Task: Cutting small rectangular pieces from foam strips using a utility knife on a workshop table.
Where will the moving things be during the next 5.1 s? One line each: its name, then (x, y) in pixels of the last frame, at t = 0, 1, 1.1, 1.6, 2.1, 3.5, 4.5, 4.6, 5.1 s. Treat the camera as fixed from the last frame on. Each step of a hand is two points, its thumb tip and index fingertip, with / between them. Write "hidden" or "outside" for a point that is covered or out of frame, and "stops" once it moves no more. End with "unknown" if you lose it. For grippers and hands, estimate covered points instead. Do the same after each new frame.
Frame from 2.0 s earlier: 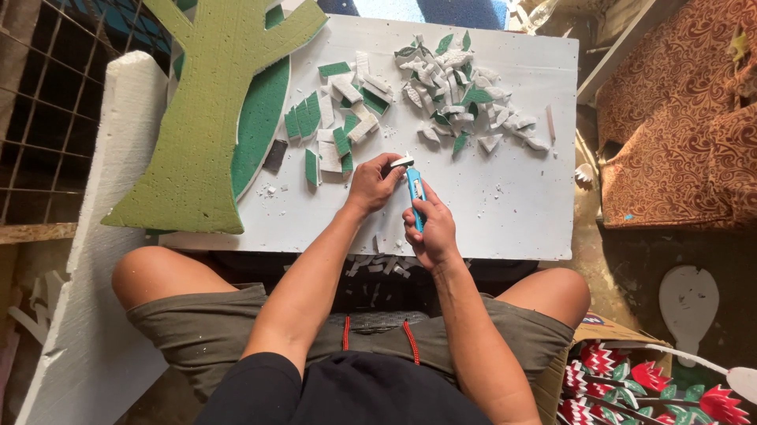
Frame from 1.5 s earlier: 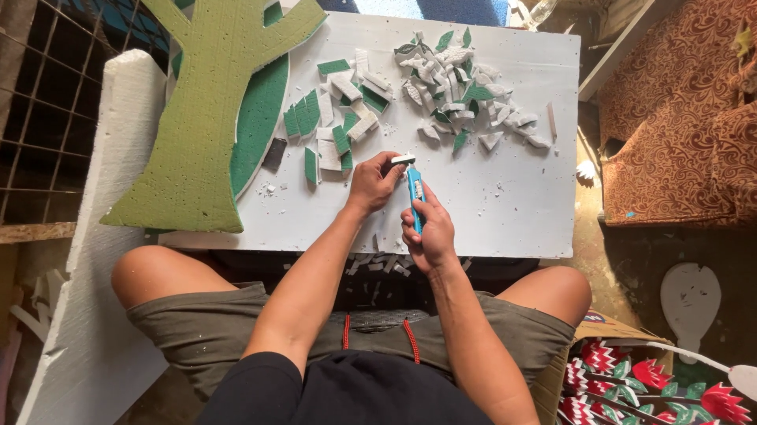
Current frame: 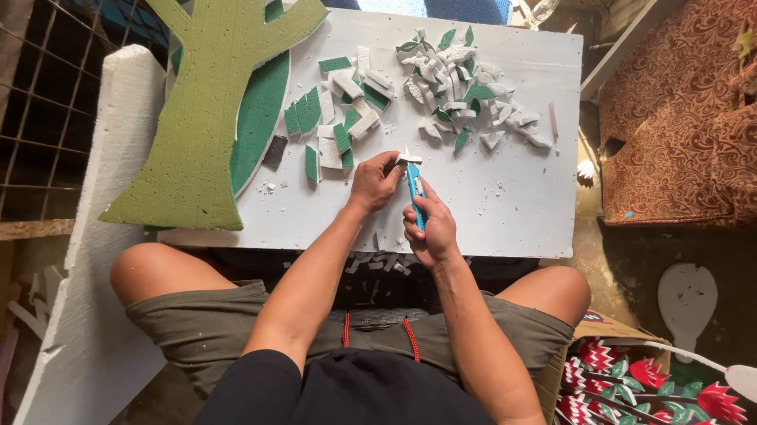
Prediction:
blue utility knife: (415, 190) (415, 188) (416, 187) (441, 192) (414, 189) (412, 184) (431, 143) (447, 143) (448, 189)
right hand: (417, 197)/(419, 176) (417, 196)/(419, 173) (418, 195)/(419, 173) (439, 201)/(448, 176) (414, 215)/(419, 178) (415, 210)/(416, 173) (412, 165)/(424, 154) (426, 160)/(437, 152) (438, 195)/(437, 202)

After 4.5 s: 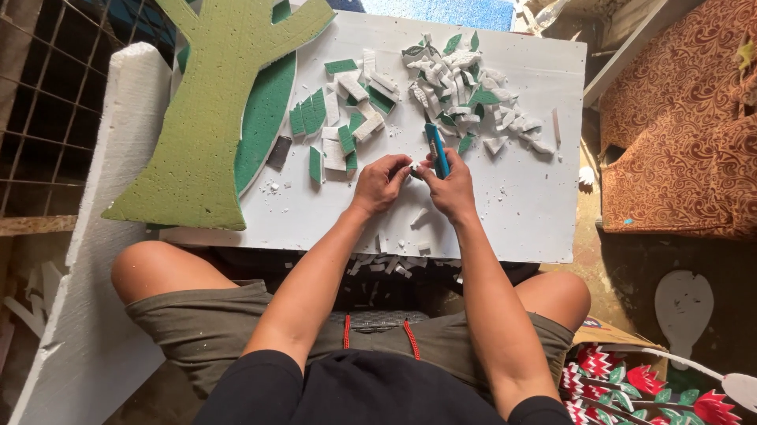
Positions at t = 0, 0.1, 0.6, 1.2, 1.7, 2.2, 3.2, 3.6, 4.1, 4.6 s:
blue utility knife: (435, 148) (451, 148) (452, 194) (463, 195) (469, 185) (453, 192) (441, 184) (443, 195) (457, 180) (403, 210)
small green-and-white foam piece: (415, 172) (413, 172) (410, 162) (422, 129) stops
left hand: (408, 166)/(410, 161) (408, 166)/(410, 161) (406, 158)/(407, 155) (403, 241)/(384, 240) (352, 251)/(342, 242) outside/(630, 59) (372, 291)/(371, 283) (347, 278)/(334, 272) (401, 249)/(401, 244) (371, 194)/(368, 195)
right hand: (417, 168)/(428, 158) (430, 164)/(441, 157) (442, 199)/(441, 206) (452, 204)/(448, 208) (459, 201)/(453, 200) (451, 204)/(447, 203) (437, 196)/(436, 200) (441, 209)/(439, 210) (452, 199)/(442, 200) (400, 230)/(396, 230)

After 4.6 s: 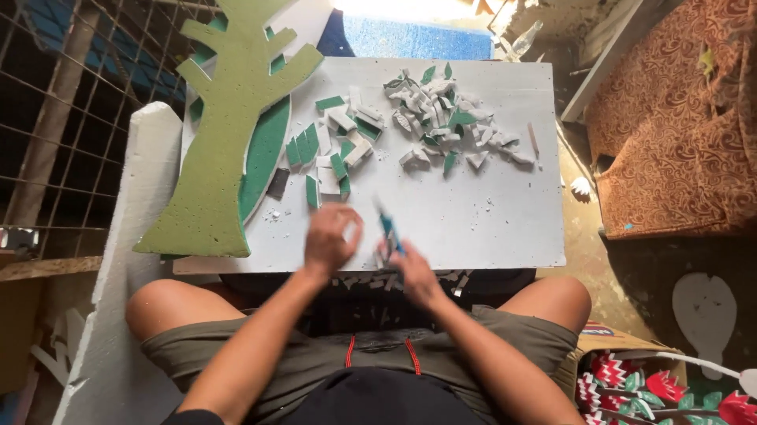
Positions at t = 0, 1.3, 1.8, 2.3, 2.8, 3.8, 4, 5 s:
blue utility knife: (390, 233) (413, 208) (408, 206) (404, 202) (403, 202) (402, 202) (403, 203) (434, 236)
small green-and-white foam piece: (357, 153) (395, 181) stops
left hand: (362, 220)/(359, 222) (387, 186)/(396, 175) (390, 187)/(391, 173) (385, 190)/(386, 169) (385, 191)/(382, 172) (387, 189)/(386, 177) stops
right hand: (388, 251)/(385, 252) (415, 225)/(415, 198) (413, 226)/(412, 198) (409, 227)/(409, 197) (407, 226)/(409, 196) (409, 226)/(409, 196) (408, 227)/(408, 197) (432, 253)/(431, 239)

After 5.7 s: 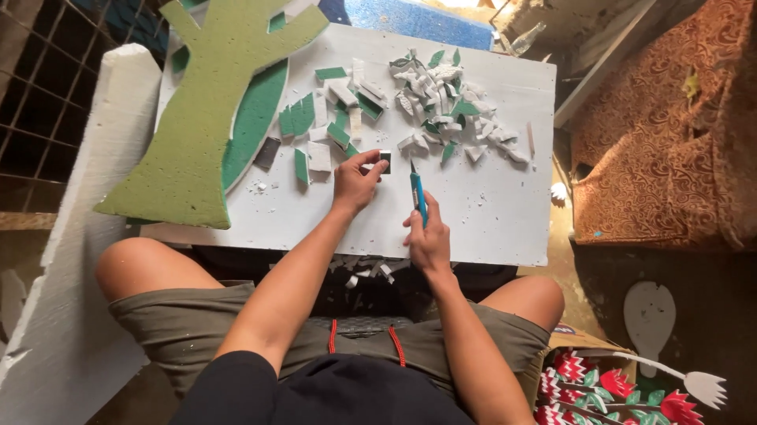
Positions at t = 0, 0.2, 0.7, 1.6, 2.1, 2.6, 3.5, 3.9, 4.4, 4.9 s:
blue utility knife: (419, 196) (411, 199) (398, 192) (397, 185) (394, 185) (394, 187) (393, 189) (392, 190) (393, 198) (393, 198)
left hand: (384, 162)/(382, 152) (383, 161)/(383, 151) (384, 162)/(383, 155) (386, 165)/(384, 161) (386, 165)/(383, 162) stops
right hand: (416, 215)/(420, 195) (410, 218)/(415, 190) (400, 213)/(403, 183) (400, 210)/(402, 181) (398, 209)/(400, 181) (399, 212)/(400, 184) (396, 214)/(398, 186) stops

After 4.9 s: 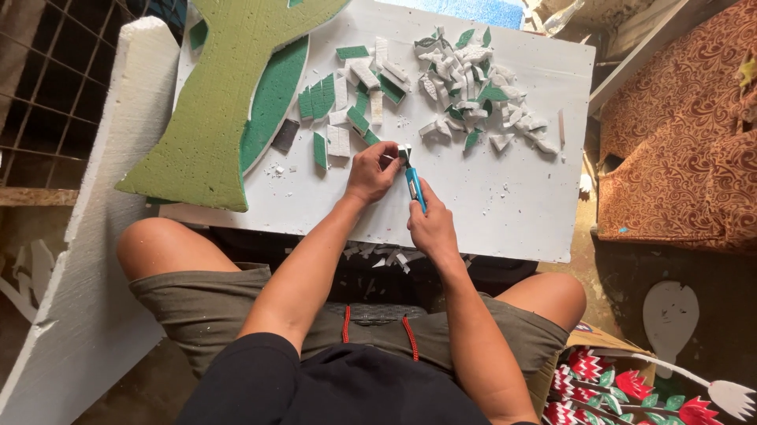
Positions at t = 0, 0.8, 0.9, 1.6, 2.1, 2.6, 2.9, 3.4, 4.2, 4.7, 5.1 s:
blue utility knife: (414, 187) (430, 187) (424, 188) (421, 187) (418, 185) (417, 180) (425, 187) (423, 126) (430, 191) (413, 183) (413, 183)
right hand: (414, 202)/(417, 179) (429, 202)/(435, 183) (425, 201)/(431, 182) (422, 200)/(425, 181) (420, 195)/(422, 176) (419, 193)/(421, 173) (425, 199)/(429, 181) (413, 141)/(423, 122) (422, 213)/(439, 183) (413, 208)/(421, 174) (413, 208)/(420, 175)

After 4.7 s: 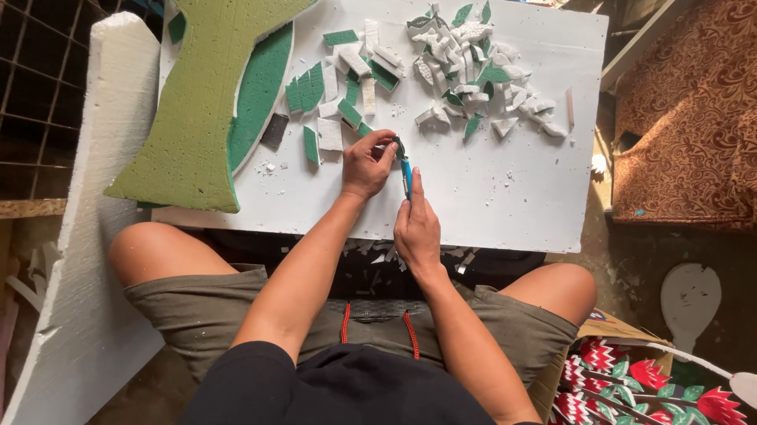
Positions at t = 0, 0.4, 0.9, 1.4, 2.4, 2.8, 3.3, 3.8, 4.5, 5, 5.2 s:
blue utility knife: (407, 178) (407, 178) (406, 179) (407, 178) (415, 187) (417, 190) (416, 183) stops
left hand: (394, 144)/(394, 137) (394, 144)/(396, 137) (398, 145)/(398, 140) (398, 148)/(399, 141) (403, 151)/(399, 146) (403, 154)/(400, 149) (403, 149)/(398, 145) (403, 152)/(399, 148) stops
right hand: (408, 205)/(415, 169) (408, 205)/(415, 170) (404, 209)/(413, 172) (406, 204)/(413, 166) (415, 192)/(419, 172) stops

